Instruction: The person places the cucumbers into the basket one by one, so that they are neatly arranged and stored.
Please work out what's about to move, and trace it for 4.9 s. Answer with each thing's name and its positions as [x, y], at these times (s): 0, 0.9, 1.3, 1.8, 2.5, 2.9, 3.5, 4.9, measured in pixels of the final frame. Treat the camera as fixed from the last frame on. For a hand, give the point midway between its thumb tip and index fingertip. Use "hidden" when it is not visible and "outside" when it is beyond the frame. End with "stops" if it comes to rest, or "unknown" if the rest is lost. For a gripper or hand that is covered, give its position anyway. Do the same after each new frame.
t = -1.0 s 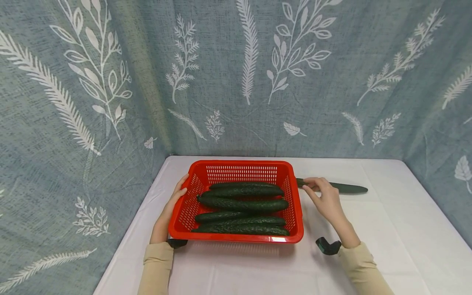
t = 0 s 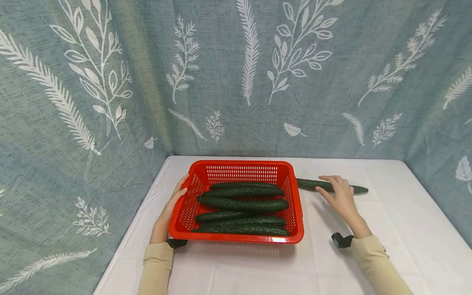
dark green cucumber: [330, 187] [330, 187] [330, 187] [331, 187] [331, 188] [332, 188] [334, 184] [340, 179]
right hand: [306, 182] [315, 181] [317, 182] [317, 183] [318, 186] [319, 187] [320, 184] [325, 179]

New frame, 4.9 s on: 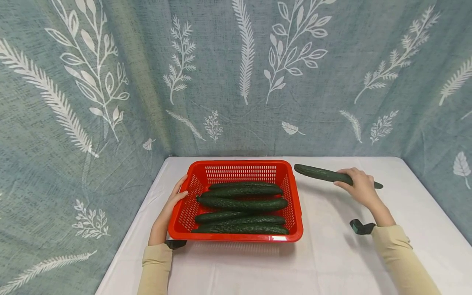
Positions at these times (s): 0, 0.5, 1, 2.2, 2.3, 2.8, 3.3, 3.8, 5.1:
dark green cucumber: [338, 177] [337, 173] [337, 170] [319, 168] [316, 168] [303, 169] [291, 173] [280, 175] [248, 181]
right hand: [324, 176] [323, 172] [321, 169] [306, 168] [304, 168] [291, 169] [280, 172] [269, 174] [239, 180]

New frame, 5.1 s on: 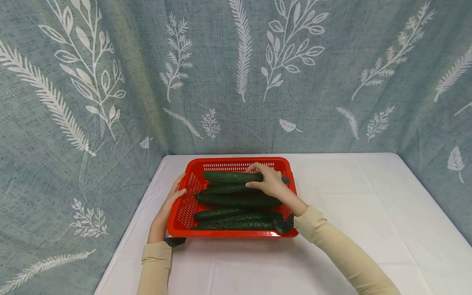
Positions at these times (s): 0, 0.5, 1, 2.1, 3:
dark green cucumber: [246, 179] [241, 182] [240, 185] [239, 192] [239, 192]
right hand: [237, 177] [232, 182] [232, 184] [232, 186] unknown

